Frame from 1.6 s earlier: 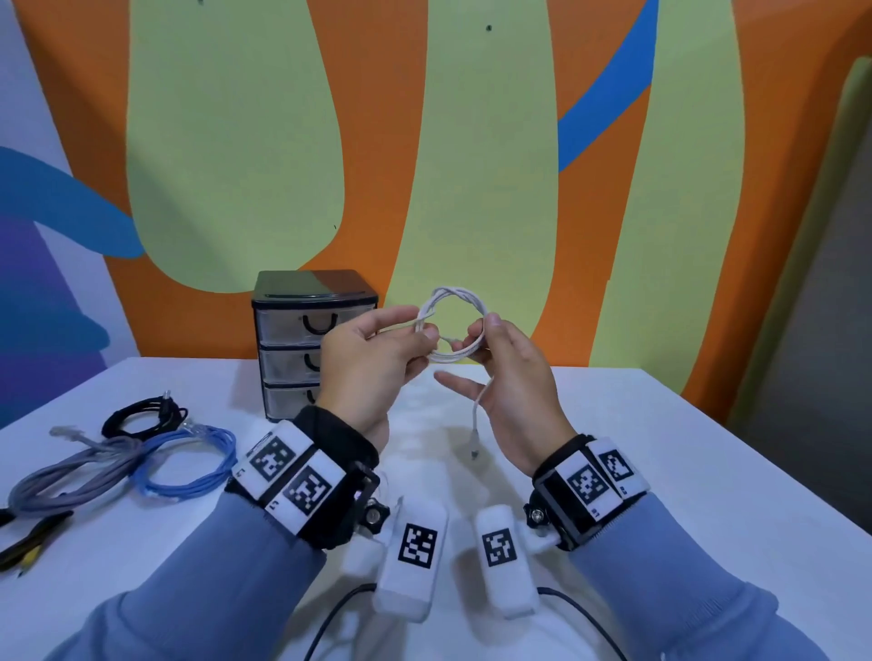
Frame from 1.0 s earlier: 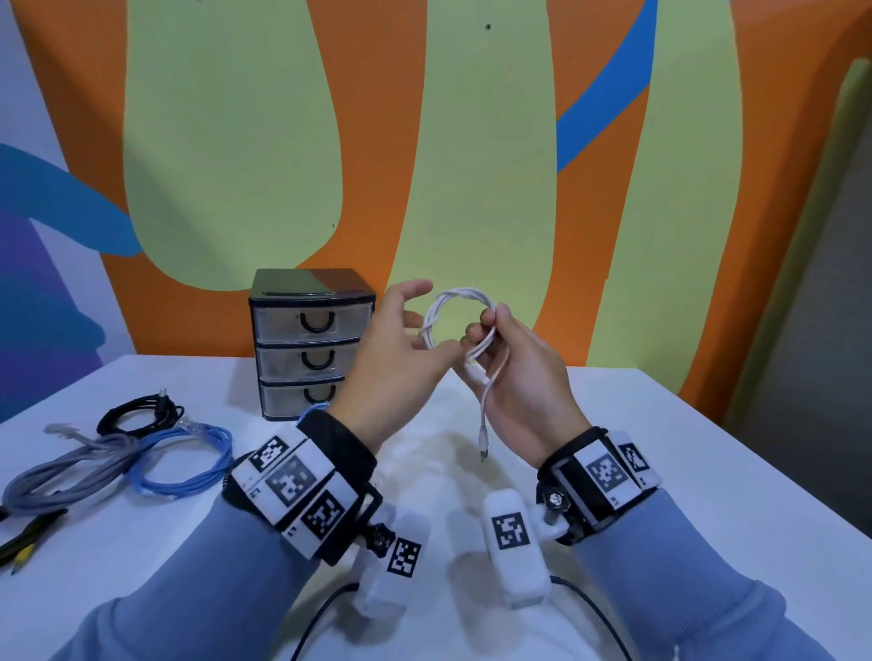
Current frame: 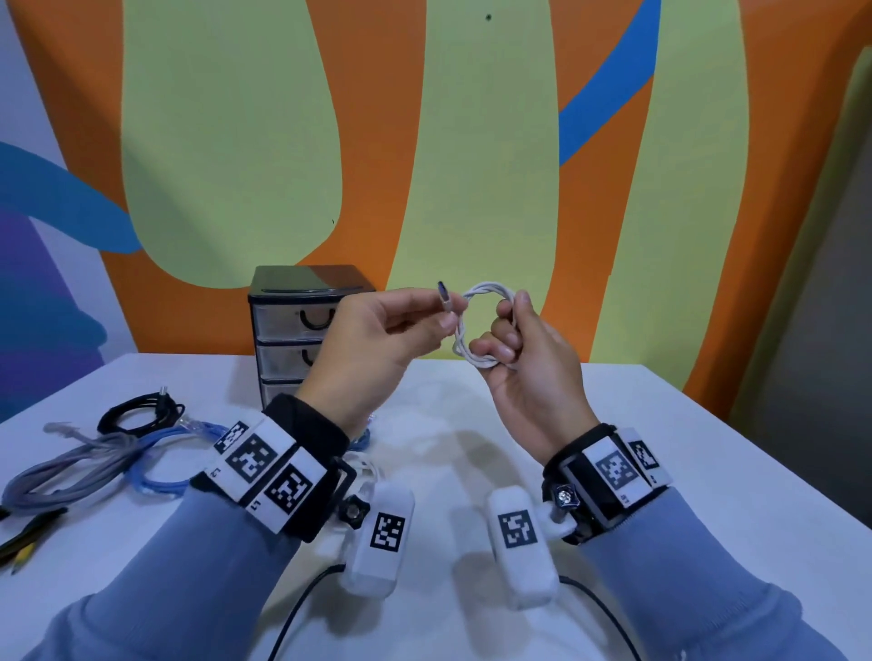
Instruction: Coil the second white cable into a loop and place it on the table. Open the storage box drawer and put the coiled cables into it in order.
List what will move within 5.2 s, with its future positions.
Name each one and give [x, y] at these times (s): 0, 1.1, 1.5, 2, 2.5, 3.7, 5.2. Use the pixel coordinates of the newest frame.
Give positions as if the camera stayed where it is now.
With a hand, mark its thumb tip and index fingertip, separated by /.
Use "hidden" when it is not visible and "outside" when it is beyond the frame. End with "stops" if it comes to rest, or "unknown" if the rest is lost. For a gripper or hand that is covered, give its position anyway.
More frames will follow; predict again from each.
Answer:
white cable: [484, 324] [445, 335] [445, 345] [434, 406] [433, 468] stops
black three-drawer storage box: [308, 337] [308, 337] [308, 337] [308, 337] [319, 332] [431, 338] [457, 338]
clear drawer with black handle: [309, 320] [309, 320] [309, 320] [309, 320] [309, 320] [429, 318] [426, 368]
left hand: [451, 318]/[458, 304] [426, 316]/[431, 295] [436, 322]/[434, 306] [434, 384]/[416, 380] [312, 279]/[302, 270] [393, 345]/[425, 314] unknown
right hand: [523, 296]/[500, 313] [477, 305]/[454, 297] [467, 317]/[454, 308] [450, 381]/[448, 384] [439, 443]/[449, 455] [454, 298]/[424, 296] unknown

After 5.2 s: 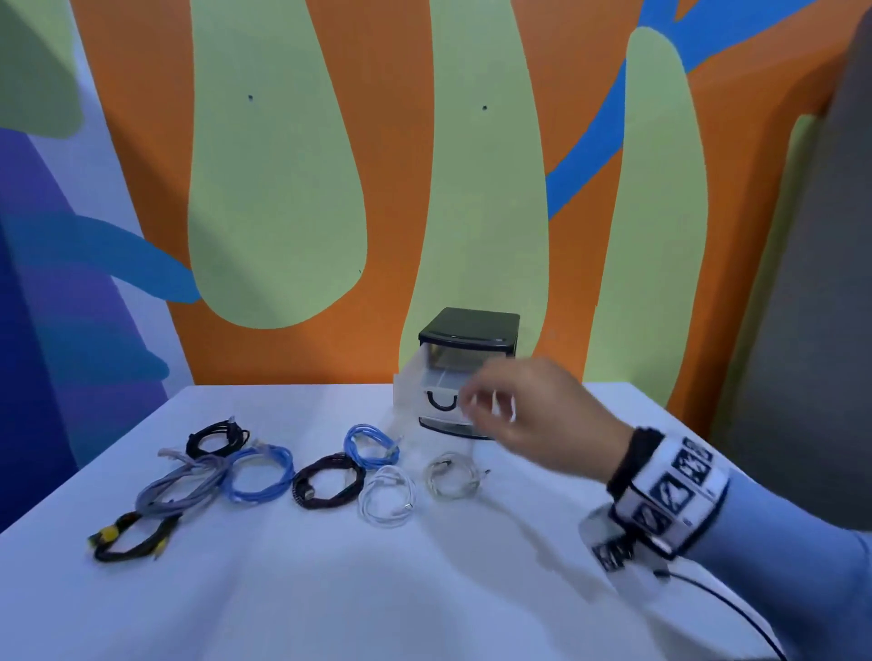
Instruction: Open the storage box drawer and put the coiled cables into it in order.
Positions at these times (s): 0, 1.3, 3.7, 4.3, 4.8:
small blue cable coil: [371, 446] [371, 446] hidden hidden [465, 374]

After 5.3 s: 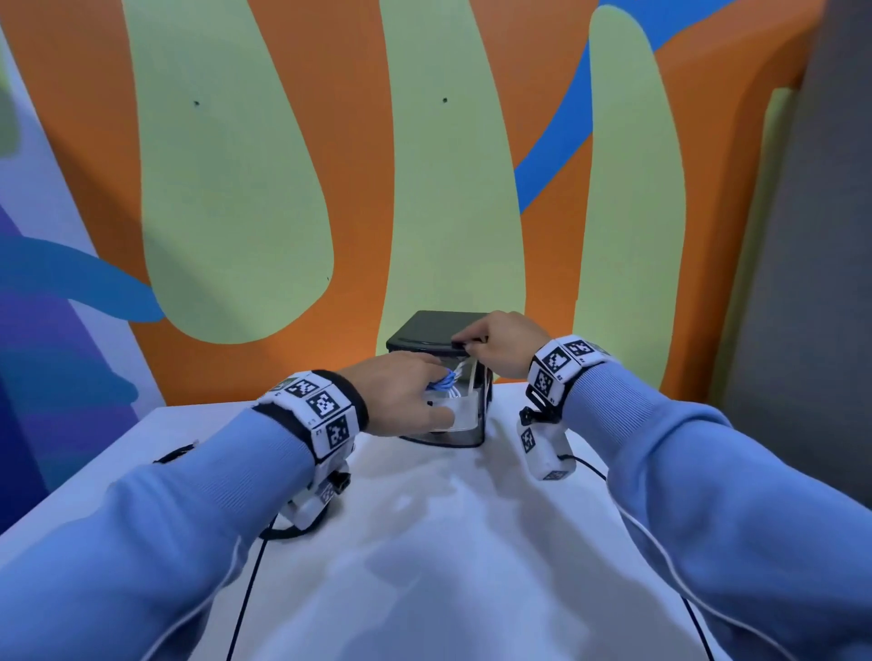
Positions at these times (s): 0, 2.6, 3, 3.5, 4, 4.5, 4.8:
thick black cable coil: [293, 523] hidden hidden hidden [424, 418] stops
clear drawer with black handle: [436, 398] [420, 369] stops

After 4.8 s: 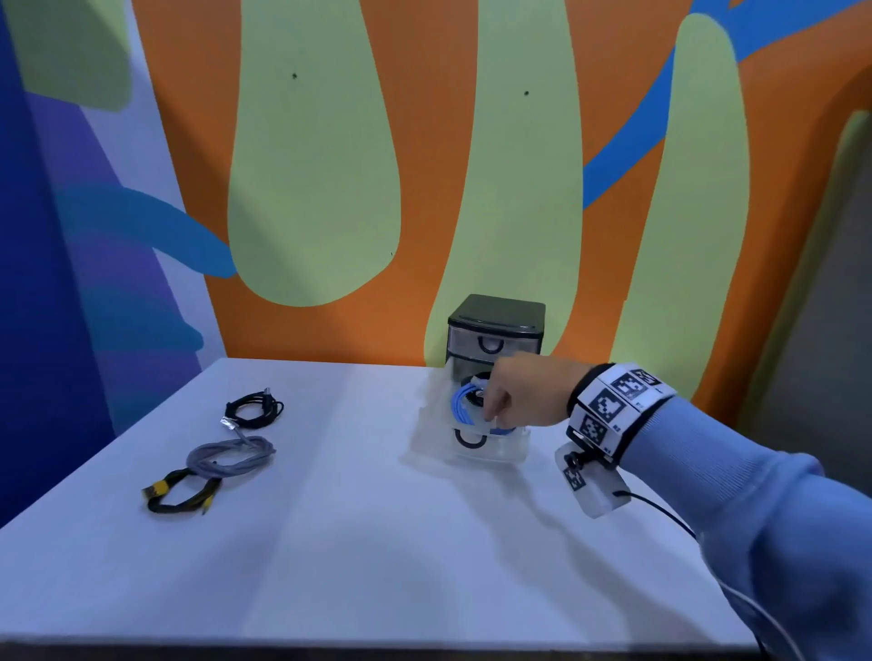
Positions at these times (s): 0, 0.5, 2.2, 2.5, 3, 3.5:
clear drawer with black handle: [473, 438] [473, 438] [473, 438] [492, 424] [500, 398] [511, 374]

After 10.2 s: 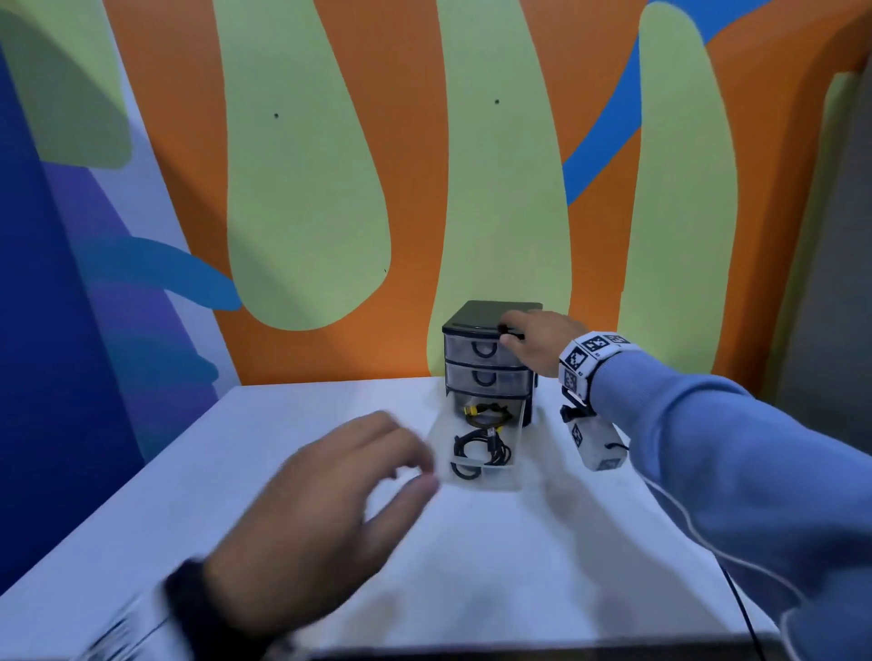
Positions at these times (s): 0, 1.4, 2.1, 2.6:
clear drawer with black handle: [470, 467] [499, 410] [499, 407] [489, 410]

